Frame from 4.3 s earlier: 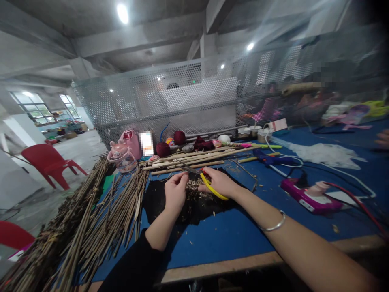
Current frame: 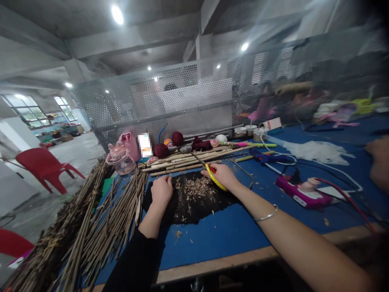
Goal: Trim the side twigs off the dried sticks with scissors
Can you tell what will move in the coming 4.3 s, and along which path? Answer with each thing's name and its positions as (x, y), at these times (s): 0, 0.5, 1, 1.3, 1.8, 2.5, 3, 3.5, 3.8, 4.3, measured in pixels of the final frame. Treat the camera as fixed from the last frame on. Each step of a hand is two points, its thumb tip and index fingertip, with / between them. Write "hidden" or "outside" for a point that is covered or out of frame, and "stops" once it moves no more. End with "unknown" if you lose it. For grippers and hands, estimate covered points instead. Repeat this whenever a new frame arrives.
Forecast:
scissors with yellow and red handles: (207, 165) (207, 168) (208, 166) (198, 173) (204, 174) (214, 167) (210, 168) (217, 166) (216, 168) (214, 165)
left hand: (171, 179)/(171, 183) (181, 176)/(185, 178) (191, 182)/(193, 179) (188, 179)/(192, 181) (192, 181)/(193, 180) (190, 179)/(201, 190) (191, 183)/(194, 192) (176, 197)/(177, 201) (180, 230)/(179, 235) (199, 174)/(204, 179)
right hand: (204, 172)/(211, 176) (205, 173)/(212, 177) (206, 170)/(210, 172) (197, 178)/(200, 178) (204, 183)/(206, 178) (203, 174)/(206, 174) (201, 177)/(204, 178) (206, 173)/(208, 173) (206, 173)/(208, 172) (202, 170)/(205, 171)

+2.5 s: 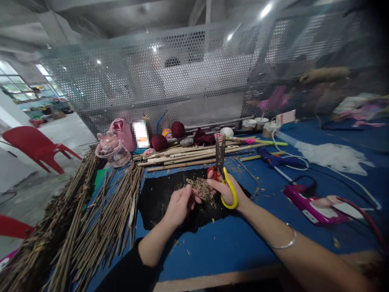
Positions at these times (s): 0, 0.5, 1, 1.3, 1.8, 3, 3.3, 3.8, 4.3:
scissors with yellow and red handles: (221, 172) (215, 172) (223, 171) (222, 174) (221, 170) (197, 240) (212, 167) (204, 182) (201, 187)
left hand: (191, 186)/(202, 196) (193, 190)/(194, 200) (174, 207)/(175, 208) (176, 239)/(176, 243) (203, 182)/(207, 186) (103, 126)/(130, 123) (176, 167)/(179, 164) (199, 186)/(200, 187) (197, 192)/(199, 190)
right hand: (207, 180)/(210, 179) (204, 183)/(206, 184) (210, 178)/(212, 177) (210, 179)/(212, 178) (205, 175)/(209, 176) (173, 255)/(173, 257) (202, 175)/(204, 181) (200, 201)/(203, 184) (200, 210)/(203, 189)

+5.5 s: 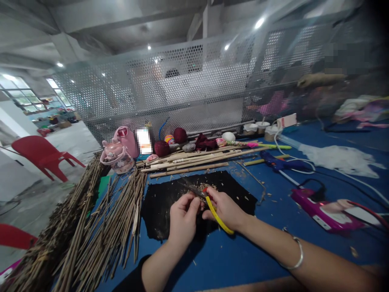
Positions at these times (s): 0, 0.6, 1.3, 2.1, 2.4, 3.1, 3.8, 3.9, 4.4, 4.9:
left hand: (199, 199)/(201, 203) (198, 198)/(197, 197) (196, 196)/(196, 200) (195, 195)/(194, 196) (195, 195)/(196, 195) (196, 198)/(199, 201) (195, 195)/(197, 195) stops
right hand: (200, 219)/(206, 202) (201, 218)/(206, 194) (200, 213)/(208, 200) (201, 205)/(207, 200) (199, 214)/(206, 197) (200, 214)/(208, 199) (201, 205)/(208, 199) (201, 208)/(208, 197) (202, 210)/(209, 198) (201, 206)/(209, 196)

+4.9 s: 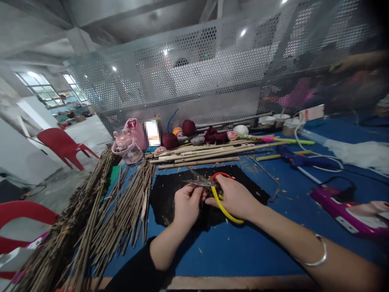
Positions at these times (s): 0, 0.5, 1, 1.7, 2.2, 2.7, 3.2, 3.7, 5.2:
right hand: (209, 198)/(218, 188) (206, 196)/(213, 184) (202, 197)/(210, 184) (204, 197)/(214, 187) (203, 193)/(215, 187) (203, 198)/(214, 186) stops

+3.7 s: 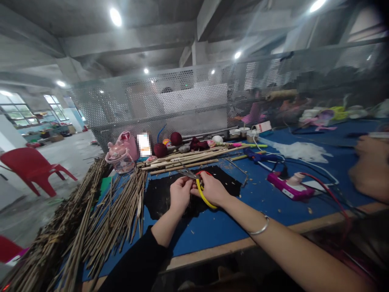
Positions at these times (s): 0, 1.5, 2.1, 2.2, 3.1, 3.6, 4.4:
left hand: (193, 179)/(194, 178) (192, 177)/(192, 175) (190, 177)/(189, 175) (189, 177)/(189, 175) (190, 176)/(191, 177) (188, 176)/(187, 175) (191, 177)/(192, 177)

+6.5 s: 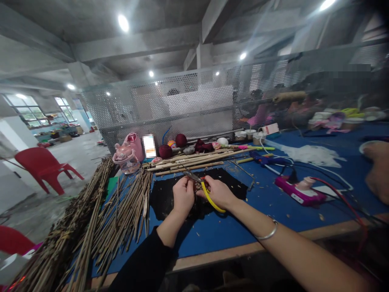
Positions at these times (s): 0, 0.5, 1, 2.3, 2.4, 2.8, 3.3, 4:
scissors with yellow and red handles: (202, 181) (201, 181) (201, 180) (202, 182) (201, 182) (202, 181) (207, 177) (211, 173)
left hand: (191, 180)/(196, 183) (191, 179)/(195, 181) (193, 180)/(198, 182) (192, 180)/(198, 183) (192, 180)/(197, 184) (191, 179)/(195, 186) (201, 189)/(204, 192) (201, 189)/(205, 188)
right hand: (197, 192)/(205, 187) (198, 189)/(206, 188) (198, 192)/(203, 184) (198, 194)/(204, 187) (197, 193)/(204, 188) (198, 190)/(204, 188) (200, 185)/(204, 184) (202, 185)/(206, 181)

